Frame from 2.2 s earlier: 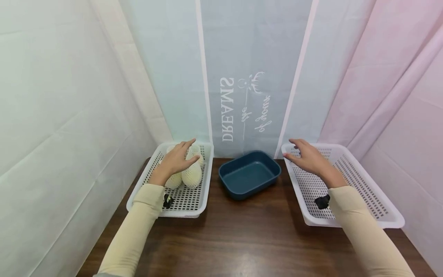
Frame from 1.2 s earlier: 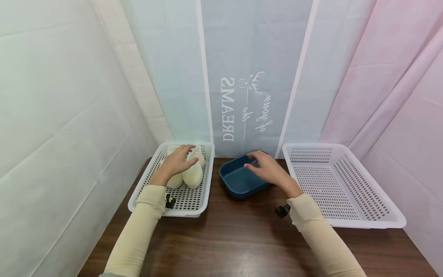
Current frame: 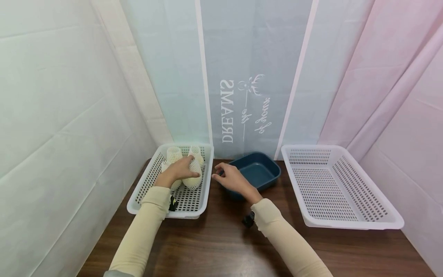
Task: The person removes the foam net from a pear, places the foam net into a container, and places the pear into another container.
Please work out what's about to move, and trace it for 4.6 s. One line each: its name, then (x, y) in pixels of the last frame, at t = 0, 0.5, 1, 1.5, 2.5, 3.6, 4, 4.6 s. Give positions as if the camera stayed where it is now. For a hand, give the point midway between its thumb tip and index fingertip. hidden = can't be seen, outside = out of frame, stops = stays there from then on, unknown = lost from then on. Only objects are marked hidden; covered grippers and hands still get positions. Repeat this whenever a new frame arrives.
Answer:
yellow pear: (193, 178) (195, 177) (195, 177) (196, 177) (196, 176) (195, 170) (196, 168) (198, 165)
white foam net sleeve: (193, 175) (195, 176) (196, 176) (197, 176) (197, 175) (196, 169) (197, 167) (199, 163)

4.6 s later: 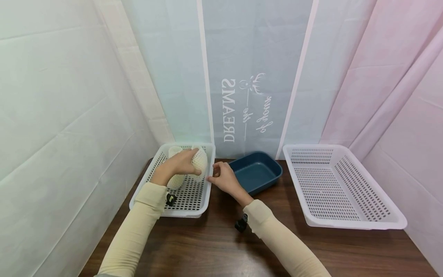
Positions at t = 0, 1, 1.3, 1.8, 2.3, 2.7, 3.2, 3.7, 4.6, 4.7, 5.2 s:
yellow pear: (199, 164) (205, 163) (207, 163) (211, 162) (214, 161) (217, 161) (221, 162) (225, 163) (229, 164) (230, 164) (234, 166)
white foam net sleeve: (200, 162) (205, 161) (207, 161) (211, 160) (214, 159) (217, 160) (221, 160) (225, 160) (229, 162) (230, 162) (234, 164)
left hand: (202, 161) (208, 159) (210, 158) (214, 157) (217, 158) (220, 159) (223, 160) (226, 160) (232, 164) (233, 164) (236, 167)
right hand: (212, 173) (209, 167) (211, 166) (215, 165) (220, 164) (223, 165) (228, 165) (232, 164) (237, 167) (238, 167) (243, 169)

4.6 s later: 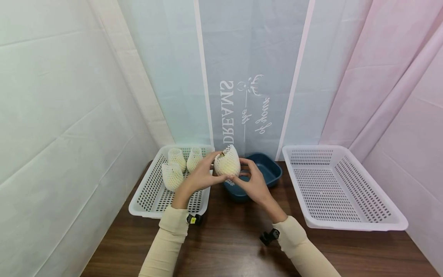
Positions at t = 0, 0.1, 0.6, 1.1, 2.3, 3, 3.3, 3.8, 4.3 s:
yellow pear: (228, 165) (228, 165) (233, 167) (236, 169) (241, 178) (243, 183) (244, 185) (246, 188) (246, 192)
white foam net sleeve: (228, 164) (228, 164) (233, 166) (236, 168) (241, 176) (243, 181) (244, 183) (246, 187) (246, 190)
left hand: (231, 165) (232, 165) (235, 168) (239, 170) (244, 178) (247, 183) (248, 184) (250, 187) (250, 191)
right hand: (236, 168) (237, 168) (242, 171) (246, 172) (251, 181) (253, 186) (254, 187) (256, 190) (255, 194)

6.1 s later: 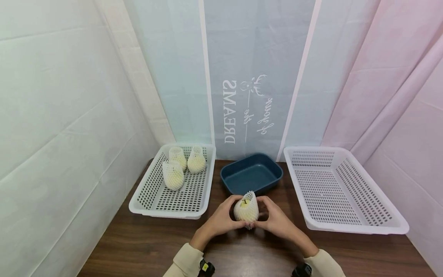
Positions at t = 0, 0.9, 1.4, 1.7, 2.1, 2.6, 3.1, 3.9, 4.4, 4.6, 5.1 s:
white foam net sleeve: (246, 210) (246, 212) (246, 213) (246, 214) (246, 216) (246, 217) (245, 217) (242, 218) stops
right hand: (256, 214) (255, 216) (252, 209) (250, 202) (244, 204) (245, 208) (246, 212) (248, 216) stops

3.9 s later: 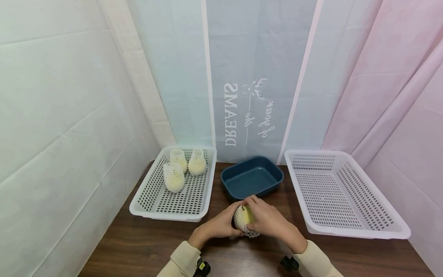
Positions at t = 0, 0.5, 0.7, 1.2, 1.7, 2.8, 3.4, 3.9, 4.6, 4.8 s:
yellow pear: (246, 217) (246, 216) (246, 216) (246, 216) (247, 214) (248, 210) (248, 208) (249, 206) (251, 203) (251, 202)
right hand: (248, 219) (249, 220) (248, 221) (248, 220) (249, 217) (250, 212) (249, 210) (249, 208) (250, 205) (250, 204)

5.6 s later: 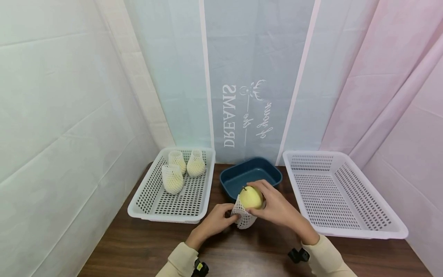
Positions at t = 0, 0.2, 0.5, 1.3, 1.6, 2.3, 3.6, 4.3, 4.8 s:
yellow pear: (251, 199) (251, 197) (252, 195) (255, 189) (257, 186) (263, 182) (274, 172) (278, 169) (282, 164)
white foam net sleeve: (243, 215) (244, 214) (245, 213) (245, 212) (245, 210) (246, 206) (245, 193) (247, 186) (250, 181)
left hand: (245, 216) (245, 216) (245, 215) (245, 214) (245, 214) (244, 210) (245, 198) (247, 192) (251, 190)
right hand: (249, 199) (249, 198) (251, 196) (254, 188) (257, 185) (264, 181) (275, 171) (279, 167) (284, 162)

